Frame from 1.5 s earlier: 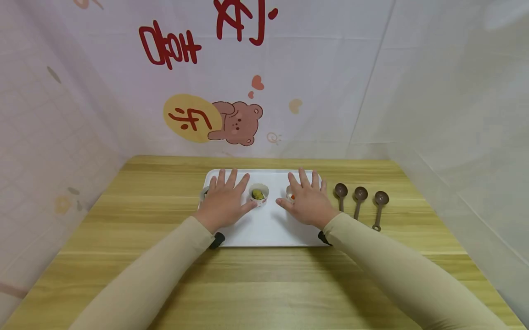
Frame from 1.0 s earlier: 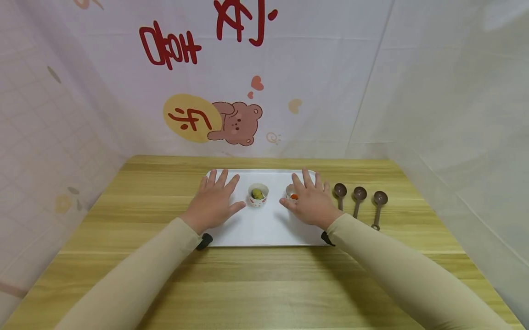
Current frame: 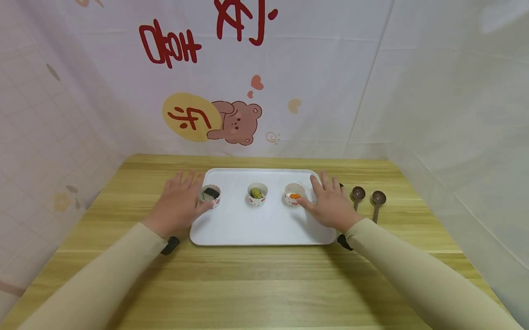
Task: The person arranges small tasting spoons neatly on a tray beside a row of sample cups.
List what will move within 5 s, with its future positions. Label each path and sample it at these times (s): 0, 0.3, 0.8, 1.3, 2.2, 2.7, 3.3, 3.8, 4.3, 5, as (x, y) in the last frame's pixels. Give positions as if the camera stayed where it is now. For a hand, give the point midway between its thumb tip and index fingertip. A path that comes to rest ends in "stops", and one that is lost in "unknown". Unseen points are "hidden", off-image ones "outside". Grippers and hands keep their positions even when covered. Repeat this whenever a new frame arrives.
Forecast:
left hand: (206, 189) (200, 192) (194, 200) (193, 212) (198, 221) stops
right hand: (308, 187) (312, 188) (318, 191) (324, 195) (340, 201) (372, 214) (378, 225) stops

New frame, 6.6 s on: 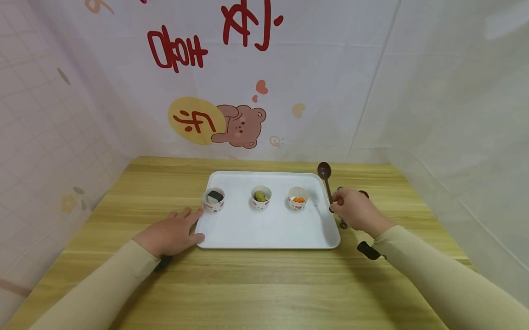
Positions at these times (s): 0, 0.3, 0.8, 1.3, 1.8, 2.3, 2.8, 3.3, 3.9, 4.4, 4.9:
brown plastic spoon: (326, 183) (312, 184) (291, 186) (273, 190) (260, 194) (249, 200) (241, 205) stops
right hand: (333, 207) (319, 207) (298, 209) (281, 214) (266, 219) (256, 224) (248, 229) (245, 231) stops

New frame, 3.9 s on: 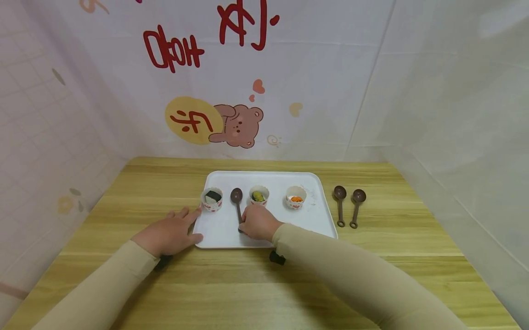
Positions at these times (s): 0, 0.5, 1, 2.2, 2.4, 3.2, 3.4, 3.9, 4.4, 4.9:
right hand: (242, 230) (241, 230) (241, 230) (240, 229) (240, 228) (252, 211) (258, 205) (269, 197) unknown

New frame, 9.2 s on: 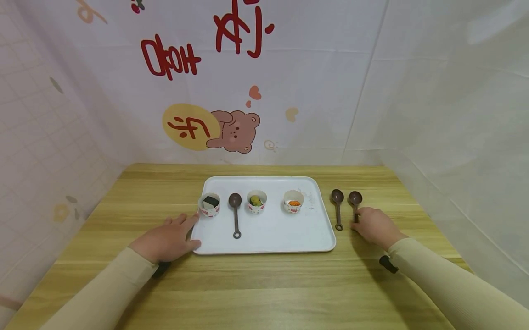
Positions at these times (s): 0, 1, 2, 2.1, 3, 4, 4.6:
brown plastic spoon: (355, 209) (355, 209) (347, 197) (345, 195) (321, 188) (294, 197) (284, 199)
right hand: (357, 227) (359, 223) (352, 211) (349, 210) (328, 205) (302, 214) (293, 216)

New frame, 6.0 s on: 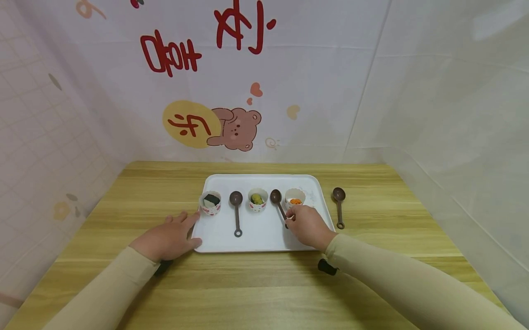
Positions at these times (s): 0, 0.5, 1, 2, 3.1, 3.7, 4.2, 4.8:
right hand: (287, 223) (286, 229) (285, 231) (284, 233) (290, 214) (295, 205) (296, 200) (299, 200)

